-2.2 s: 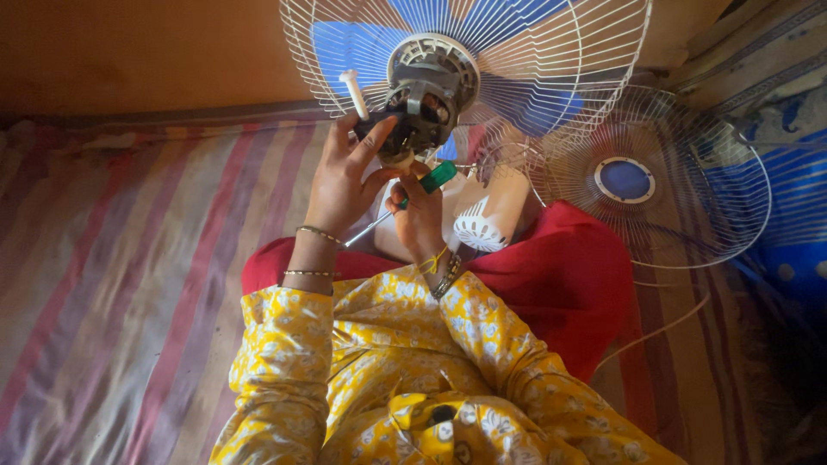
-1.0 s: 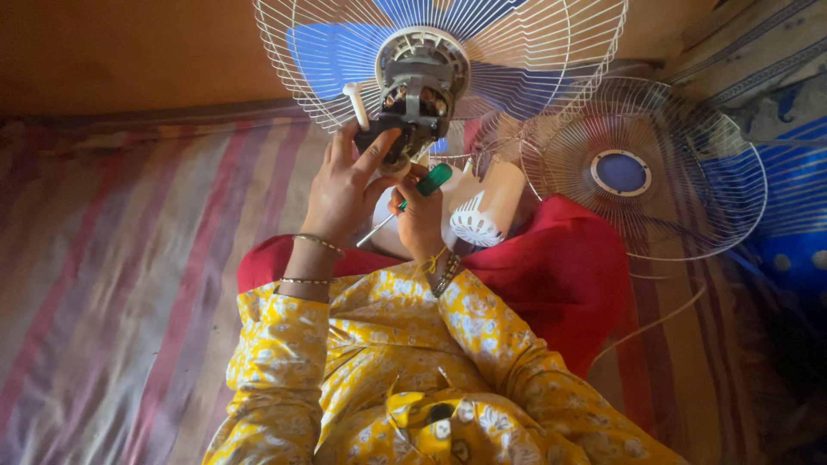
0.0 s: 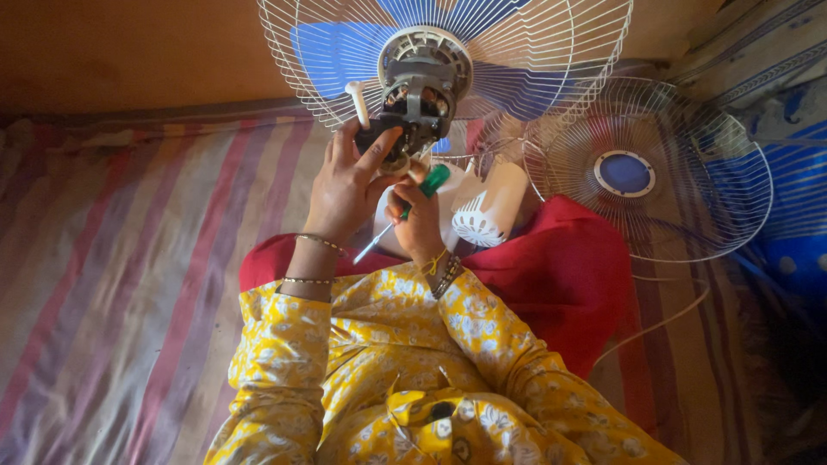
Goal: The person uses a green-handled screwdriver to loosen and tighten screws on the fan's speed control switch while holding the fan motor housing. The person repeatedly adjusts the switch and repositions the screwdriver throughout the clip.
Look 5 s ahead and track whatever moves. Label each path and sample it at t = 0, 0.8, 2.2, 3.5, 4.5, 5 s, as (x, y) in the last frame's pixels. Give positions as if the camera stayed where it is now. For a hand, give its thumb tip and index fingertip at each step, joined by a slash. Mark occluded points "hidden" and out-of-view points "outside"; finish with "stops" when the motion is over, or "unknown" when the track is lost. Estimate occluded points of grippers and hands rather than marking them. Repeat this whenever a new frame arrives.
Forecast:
green-handled screwdriver: (407, 208) (399, 215) (408, 211) (413, 208) (411, 205) (420, 191)
left hand: (401, 176)/(396, 131) (397, 184)/(395, 131) (400, 180)/(397, 133) (389, 179)/(379, 128) (387, 177)/(374, 125) (388, 182)/(388, 130)
right hand: (403, 192)/(404, 173) (384, 200)/(392, 184) (412, 177)/(414, 172) (403, 177)/(404, 168) (394, 177)/(403, 163) (396, 175)/(395, 164)

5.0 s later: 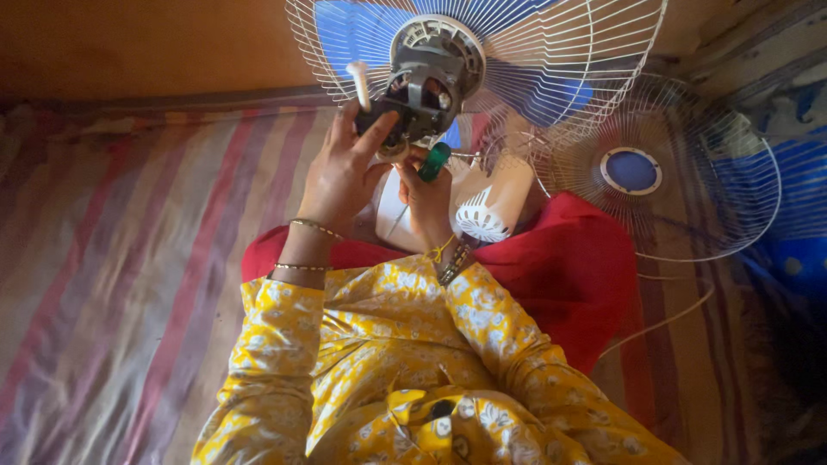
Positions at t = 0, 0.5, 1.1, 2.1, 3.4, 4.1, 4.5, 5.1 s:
green-handled screwdriver: (424, 178) (449, 173) (439, 162) (441, 178) (463, 188) (453, 187) stops
black switch box with white knob: (380, 121) (393, 127) (375, 116) (404, 128) (422, 144) (414, 137) (405, 137) (413, 145)
left hand: (392, 166)/(395, 113) (407, 165)/(372, 108) (373, 144)/(350, 104) (413, 162)/(379, 122) (426, 178)/(400, 134) (421, 180)/(392, 133) (417, 171)/(382, 128) (425, 185)/(397, 140)
right hand: (401, 161)/(400, 151) (420, 165)/(422, 154) (409, 155)/(414, 151) (420, 164)/(429, 159) (457, 167)/(453, 155) (457, 163)/(448, 163) (440, 168)/(444, 163) (446, 171)/(450, 165)

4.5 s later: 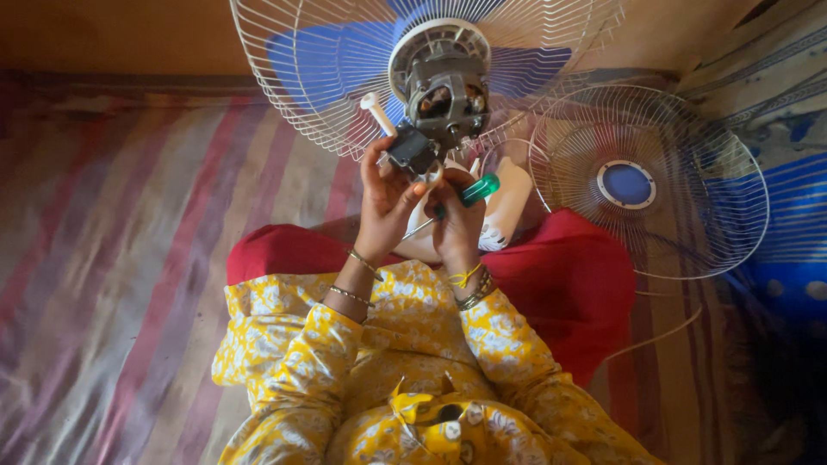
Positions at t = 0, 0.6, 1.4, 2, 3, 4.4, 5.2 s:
green-handled screwdriver: (456, 203) (458, 197) (477, 221) (483, 226) (480, 226) (472, 240) (479, 232)
table fan with blue blades: (441, 68) (439, 72) (460, 90) stops
black switch box with white knob: (412, 150) (422, 160) (459, 184) (454, 184) (466, 182) stops
left hand: (423, 186)/(388, 139) (431, 200)/(408, 155) (463, 215)/(436, 183) (468, 209)/(423, 180) (473, 211)/(454, 159) stops
right hand: (442, 181)/(445, 176) (447, 183)/(451, 178) (475, 207)/(480, 200) (475, 207)/(478, 205) (477, 206)/(472, 182) (467, 218)/(448, 205) (480, 206)/(474, 207)

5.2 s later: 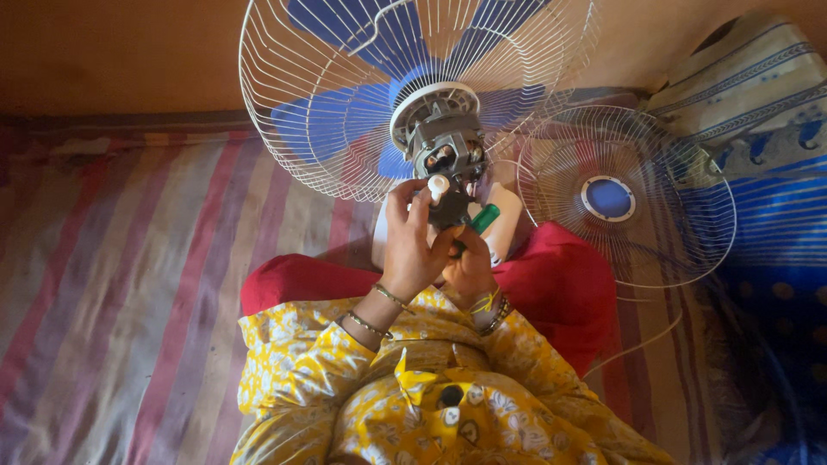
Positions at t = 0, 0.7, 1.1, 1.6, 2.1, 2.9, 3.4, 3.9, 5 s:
green-handled screwdriver: (459, 247) (455, 246) (460, 241) (469, 234) (574, 206) (542, 195) (440, 186) (389, 158) (380, 148)
table fan with blue blades: (437, 124) (435, 124) (434, 123) (435, 124) (435, 125) (438, 120) (420, 114) (418, 109) (407, 108)
black switch box with white knob: (448, 207) (447, 206) (447, 207) (449, 207) (452, 208) (431, 189) (356, 158) (345, 130) (337, 135)
left hand: (454, 231)/(432, 185) (455, 231)/(432, 185) (454, 229)/(431, 186) (453, 230)/(434, 188) (463, 231)/(435, 178) (419, 203)/(443, 201) (381, 200)/(346, 177) (345, 165)/(340, 148) (344, 166)/(345, 163)
right hand: (459, 223)/(453, 225) (455, 221)/(448, 222) (457, 220)/(446, 216) (471, 207)/(462, 213) (640, 190)/(588, 168) (576, 163)/(550, 158) (420, 185)/(421, 161) (384, 160)/(387, 147) (372, 153)/(382, 139)

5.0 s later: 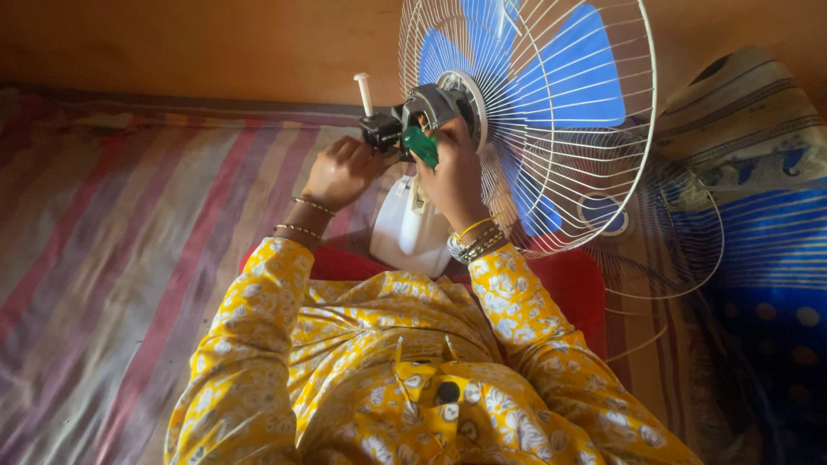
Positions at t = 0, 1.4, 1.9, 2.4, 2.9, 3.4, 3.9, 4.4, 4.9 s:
green-handled screwdriver: (421, 147) (609, 126) (601, 215) (611, 236) (598, 243) (589, 244) (545, 253) (533, 236) (521, 227)
table fan with blue blades: (452, 112) (457, 126) (473, 134) (464, 137) (463, 135) (464, 133) (466, 138) (461, 131) (467, 129)
black switch box with white knob: (380, 130) (455, 210) (519, 237) (529, 233) (524, 233) (526, 233) (522, 222) (518, 210) (522, 207)
left hand: (382, 162)/(384, 159) (462, 232)/(439, 176) (517, 263)/(503, 217) (532, 264)/(520, 212) (523, 263)/(513, 212) (526, 263)/(516, 211) (514, 270)/(513, 232) (512, 248)/(514, 240) (505, 240)/(512, 232)
right hand: (413, 151)/(425, 139) (703, 96)/(641, 83) (628, 233)/(663, 184) (634, 252)/(675, 213) (621, 264)/(671, 226) (606, 263)/(658, 222) (517, 263)/(554, 227) (523, 253)/(542, 211) (506, 242)/(524, 200)

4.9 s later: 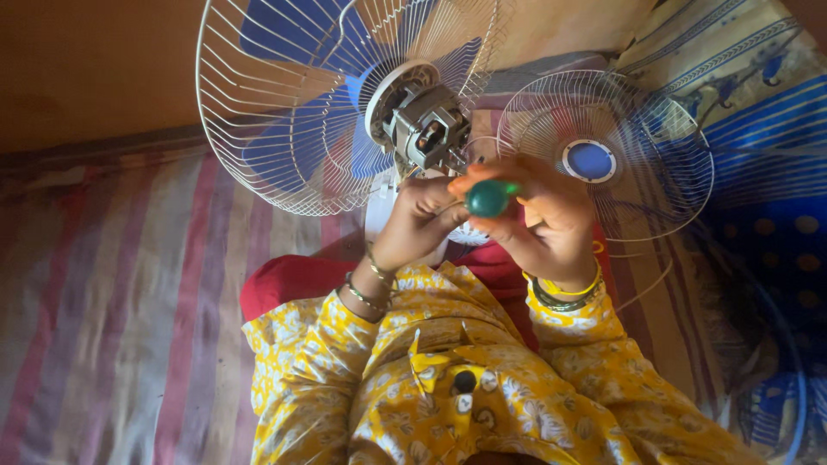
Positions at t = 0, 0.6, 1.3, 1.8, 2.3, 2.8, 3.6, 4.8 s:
green-handled screwdriver: (481, 201) (499, 198) (507, 200) (570, 186) (582, 183) (573, 203) (531, 210) (478, 199)
black switch box with white knob: (483, 175) (487, 171) (498, 173) (505, 175) (498, 173) (452, 210) (436, 211) (458, 207)
left hand: (475, 210)/(479, 201) (488, 220)/(486, 199) (505, 217)/(502, 180) (517, 200)/(509, 139) (494, 223)/(468, 195) (433, 223)/(455, 194) (439, 257)/(402, 213) (442, 227)/(417, 194)
right hand: (469, 221)/(478, 174) (495, 211)/(514, 168) (489, 217)/(514, 168) (576, 188)/(616, 151) (594, 179)/(631, 152) (594, 211)/(628, 165) (558, 224)/(601, 170) (489, 216)/(526, 167)

